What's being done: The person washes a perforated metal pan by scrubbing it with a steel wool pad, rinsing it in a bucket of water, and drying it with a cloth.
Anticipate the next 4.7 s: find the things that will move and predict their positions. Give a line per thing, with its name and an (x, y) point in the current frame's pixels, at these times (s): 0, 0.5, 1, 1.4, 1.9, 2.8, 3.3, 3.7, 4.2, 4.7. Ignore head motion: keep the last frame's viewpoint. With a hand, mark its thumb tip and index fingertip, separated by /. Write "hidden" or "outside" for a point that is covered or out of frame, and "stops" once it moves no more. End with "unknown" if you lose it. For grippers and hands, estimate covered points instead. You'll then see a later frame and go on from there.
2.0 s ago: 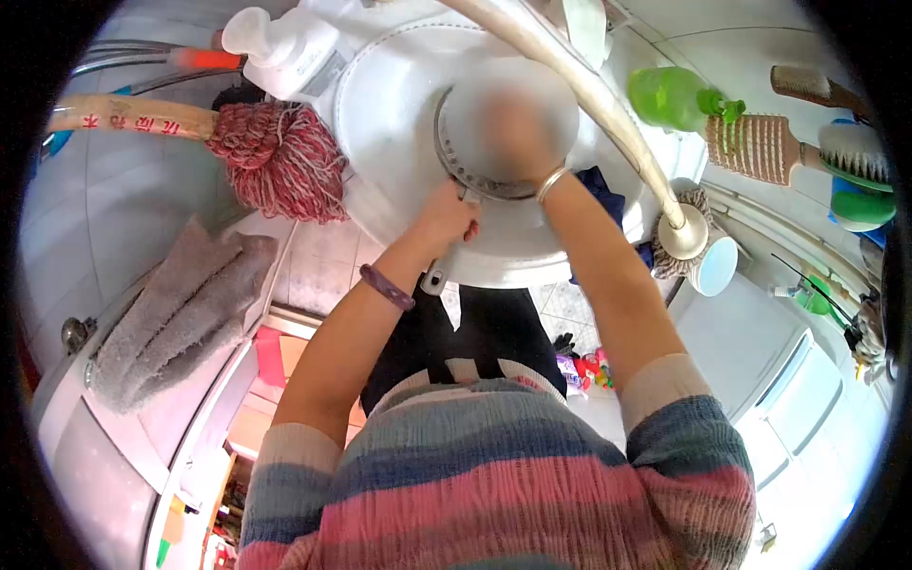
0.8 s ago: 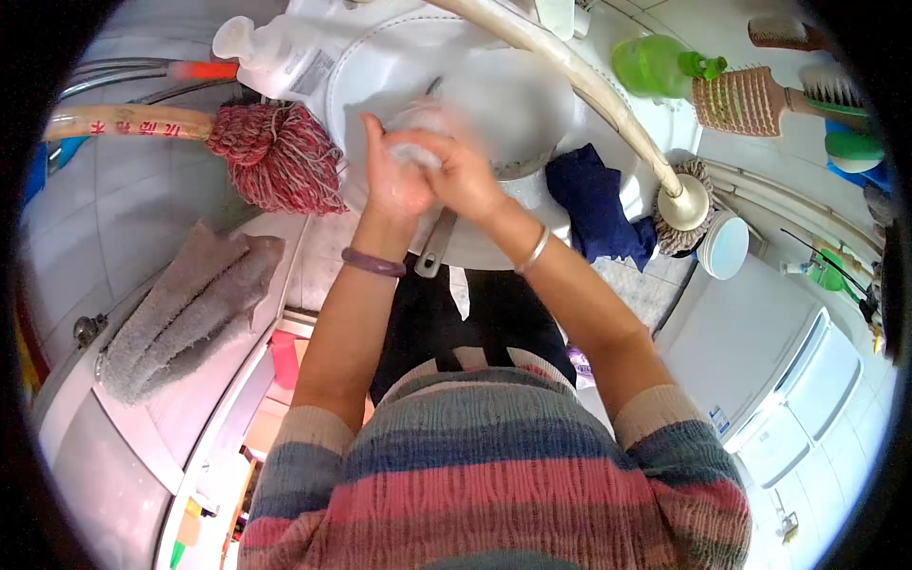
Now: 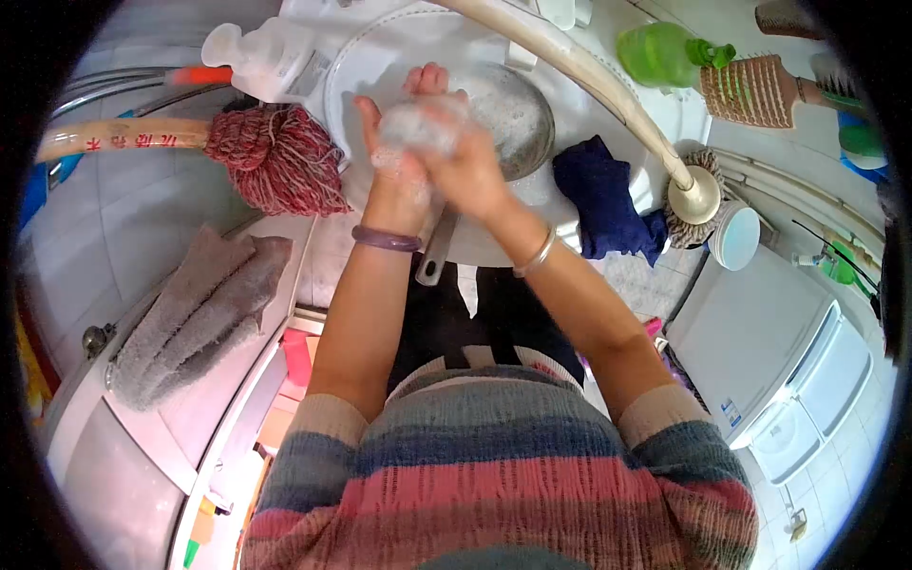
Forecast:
perforated metal pan with handle: (492, 120) (492, 120) (499, 128) (467, 147) (412, 172) (408, 175) (398, 184) (367, 198) (338, 191) (353, 229)
steel wool pad: (419, 125) (483, 84) (490, 105) (550, 121) (587, 121) (554, 134) (405, 212) (390, 200) (420, 214) (396, 133)
left hand: (348, 99)/(423, 68) (445, 168)/(443, 161) (496, 181)/(511, 186) (458, 188)/(473, 202) (441, 230)/(423, 204) (423, 266)/(406, 224) (429, 272)/(407, 238) (414, 261)/(398, 233) (399, 248)/(383, 216) (416, 266)/(398, 226)
right hand: (417, 150)/(410, 115) (480, 97)/(477, 73) (497, 88)/(488, 77) (563, 113)/(551, 97) (608, 121)/(605, 100) (550, 156)/(559, 118) (419, 230)/(395, 195) (413, 211)/(383, 193) (425, 220)/(391, 212) (418, 150)/(381, 137)

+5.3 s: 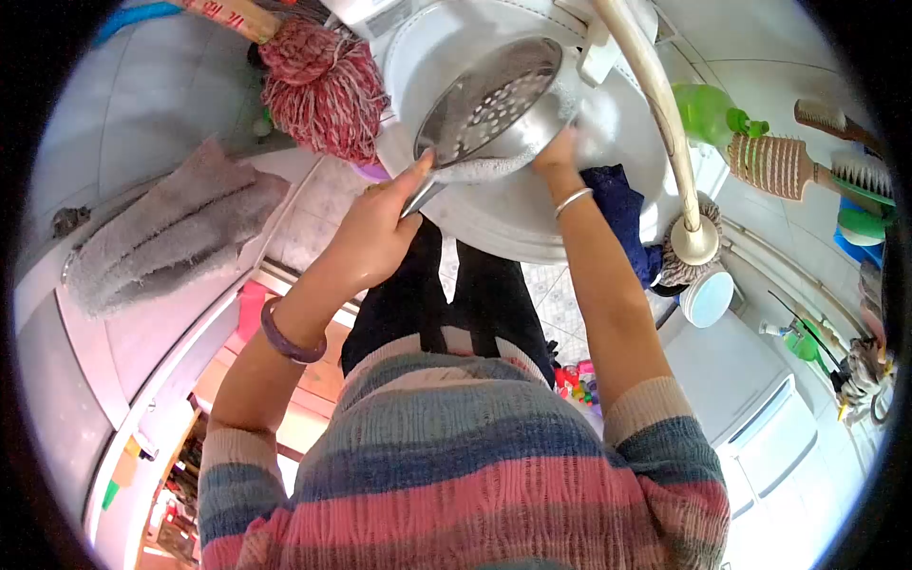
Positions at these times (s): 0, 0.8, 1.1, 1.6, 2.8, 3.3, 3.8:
perforated metal pan with handle: (496, 108) (481, 78) (488, 101) (484, 114) (469, 90) (468, 112) (501, 98)
steel wool pad: hidden hidden hidden (544, 36) (459, 112) (488, 90) (575, 109)
left hand: (413, 214)/(430, 153) (442, 210)/(435, 159) (432, 206)/(427, 156) (391, 248)/(403, 191) (413, 194)/(419, 189) (414, 206)/(425, 193) (421, 167)/(429, 193)
right hand: (531, 124)/(533, 111) (469, 132)/(450, 107) (505, 59)/(494, 19) (548, 23)/(524, 14) (453, 128)/(463, 82) (487, 106)/(487, 66) (565, 122)/(585, 95)

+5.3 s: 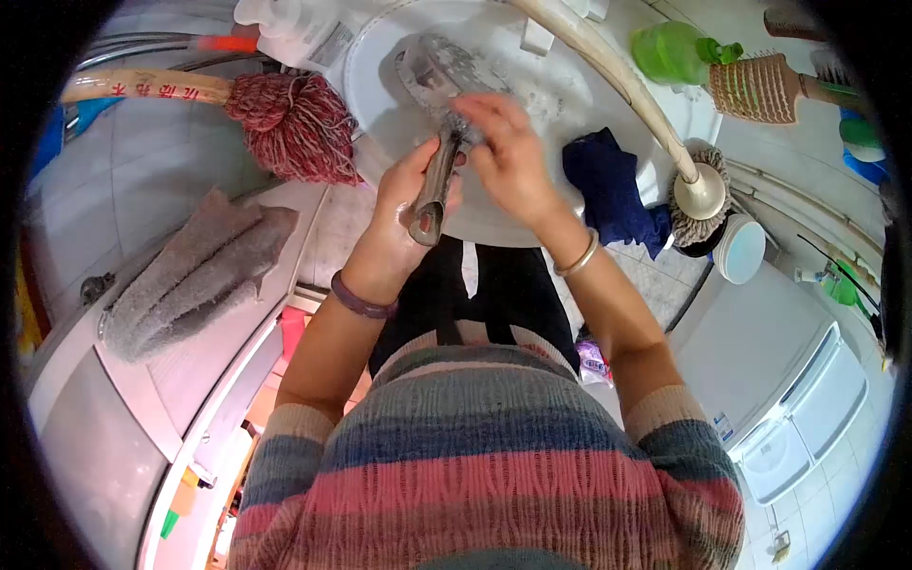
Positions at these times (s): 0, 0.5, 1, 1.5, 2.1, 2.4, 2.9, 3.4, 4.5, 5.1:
perforated metal pan with handle: (453, 85) (473, 97) (475, 97) (476, 101) (479, 104) (478, 104) (472, 93) (473, 88) (475, 127) (464, 120)
steel wool pad: (465, 125) (554, 104) (514, 118) (453, 162) (453, 176) (454, 180) (464, 155) (461, 180) (474, 156) (527, 142)
left hand: (425, 140)/(448, 145) (421, 139)/(450, 154) (416, 138)/(444, 144) (409, 207)/(453, 141) (435, 148)/(456, 150) (433, 150)/(458, 150) (436, 163)/(471, 159) (440, 157)/(466, 162) (429, 190)/(454, 192) (435, 206)/(445, 199)
right hand: (484, 145)/(457, 107) (558, 119)/(557, 85) (517, 138)/(518, 100) (468, 183)/(447, 155) (474, 197)/(449, 168) (471, 200)/(446, 173) (482, 185)/(454, 156) (482, 202)/(451, 177) (484, 179)/(469, 159) (538, 124)/(524, 110)

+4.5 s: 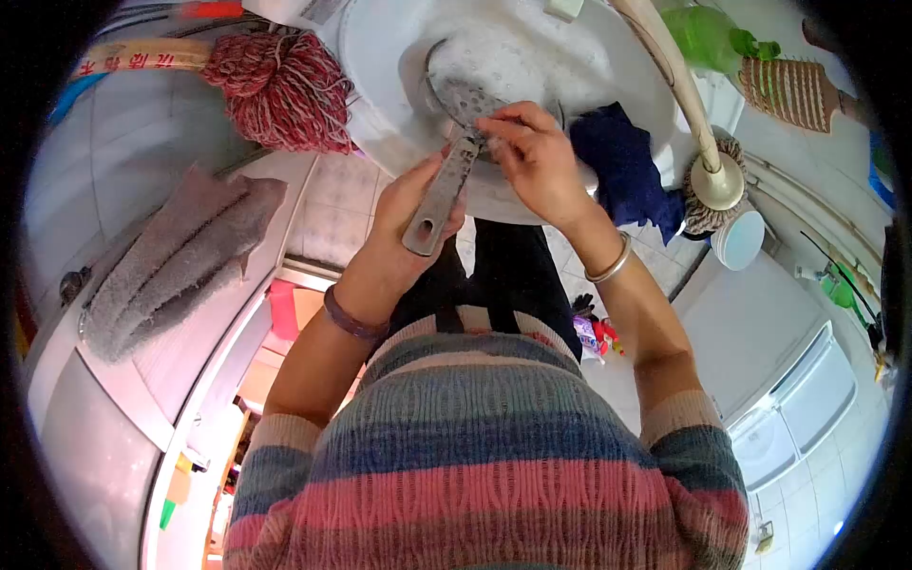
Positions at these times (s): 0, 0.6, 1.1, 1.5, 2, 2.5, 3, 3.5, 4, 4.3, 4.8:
perforated metal pan with handle: (492, 93) (478, 84) (450, 56) (448, 56) (425, 43) (372, 48) (355, 58) (375, 57) (453, 57) (465, 75) (528, 83)
steel wool pad: (487, 125) (546, 113) (533, 57) (534, 82) (531, 80) (527, 77) (523, 74) (572, 86) (579, 145) (602, 182) (769, 308)
dark blue cloth: (624, 168) (624, 168) (624, 168) (624, 168) (637, 194) (545, 90) (520, 87) (497, 85) (497, 85) hidden hidden
left hand: (437, 162)/(464, 164) (441, 179)/(451, 172) (398, 211)/(385, 153) (378, 211)/(358, 155) (366, 219)/(385, 200) (347, 243)/(354, 208) (329, 259)/(337, 219) (356, 251)/(358, 206) (365, 220)/(346, 172) (366, 205)/(361, 160) (462, 206)/(458, 163)
right hand: (497, 150)/(481, 128) (559, 95)/(542, 78) (511, 113)/(493, 92) (546, 90)/(547, 54) (600, 142)/(596, 118) (584, 48)/(581, 40) (521, 82)/(520, 42) (567, 102)/(573, 64) (568, 162)/(588, 137) (577, 186)/(589, 169) (720, 286)/(736, 280)

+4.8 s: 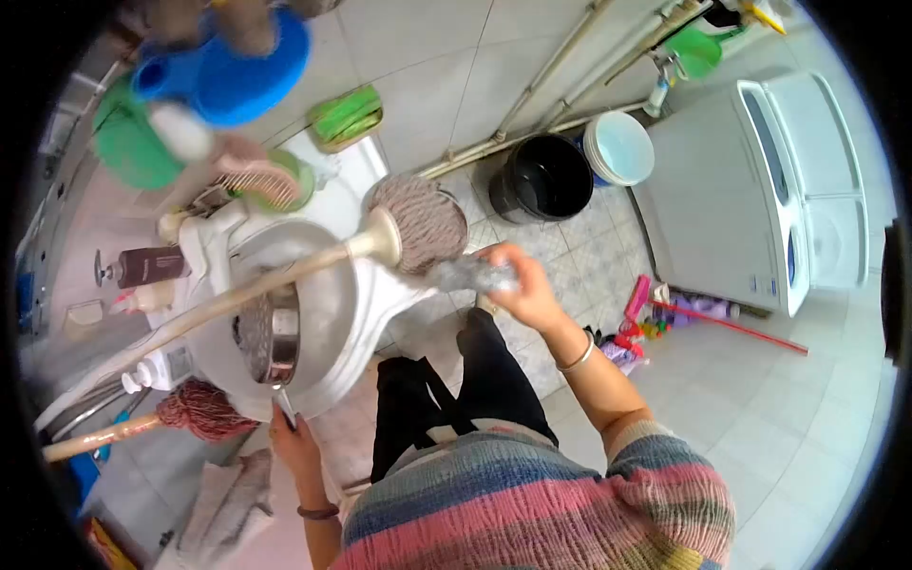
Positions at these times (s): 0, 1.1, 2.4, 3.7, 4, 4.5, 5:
perforated metal pan with handle: (266, 326) (253, 326) (625, 173) (596, 153) (591, 159) (599, 147) (597, 154)
steel wool pad: (470, 275) (429, 166) (573, 128) hidden hidden hidden hidden
left hand: (298, 417)/(273, 399) (327, 399)/(306, 402) (629, 220)/(626, 221) (595, 165)/(586, 168) (589, 177)/(582, 178) (590, 161)/(585, 157) (594, 162)/(587, 161)
right hand: (486, 288)/(492, 264) (433, 174)/(437, 167) (668, 215)/(661, 211) (675, 260)/(671, 260) (675, 257)/(671, 258) (615, 146)/(614, 144) (603, 157)/(602, 158)

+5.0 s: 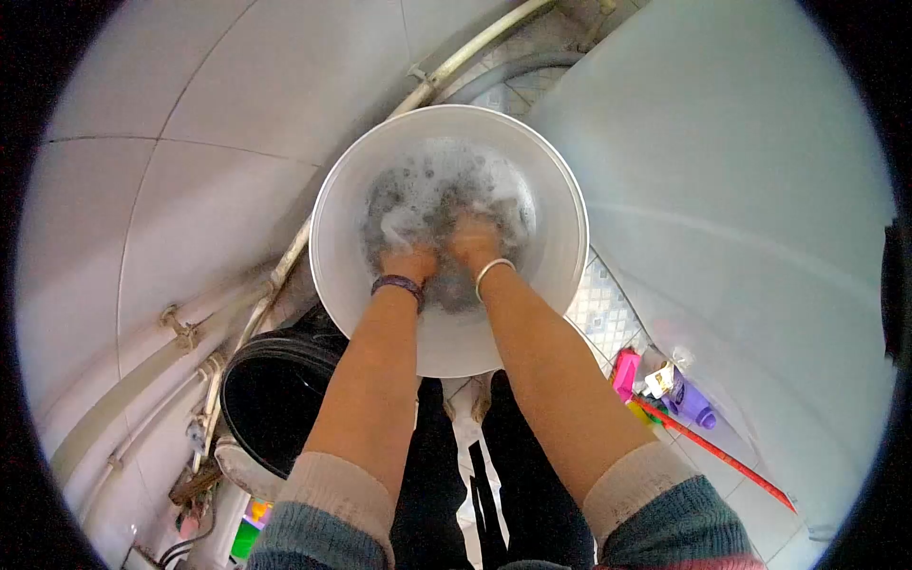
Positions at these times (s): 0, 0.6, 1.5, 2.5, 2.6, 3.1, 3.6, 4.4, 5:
perforated metal pan with handle: (439, 221) (438, 266) hidden hidden hidden hidden hidden hidden hidden
left hand: (433, 254)/(422, 249) (462, 308)/(462, 317) unknown
right hand: (453, 225)/(460, 217) (554, 288)/(548, 265) outside unknown

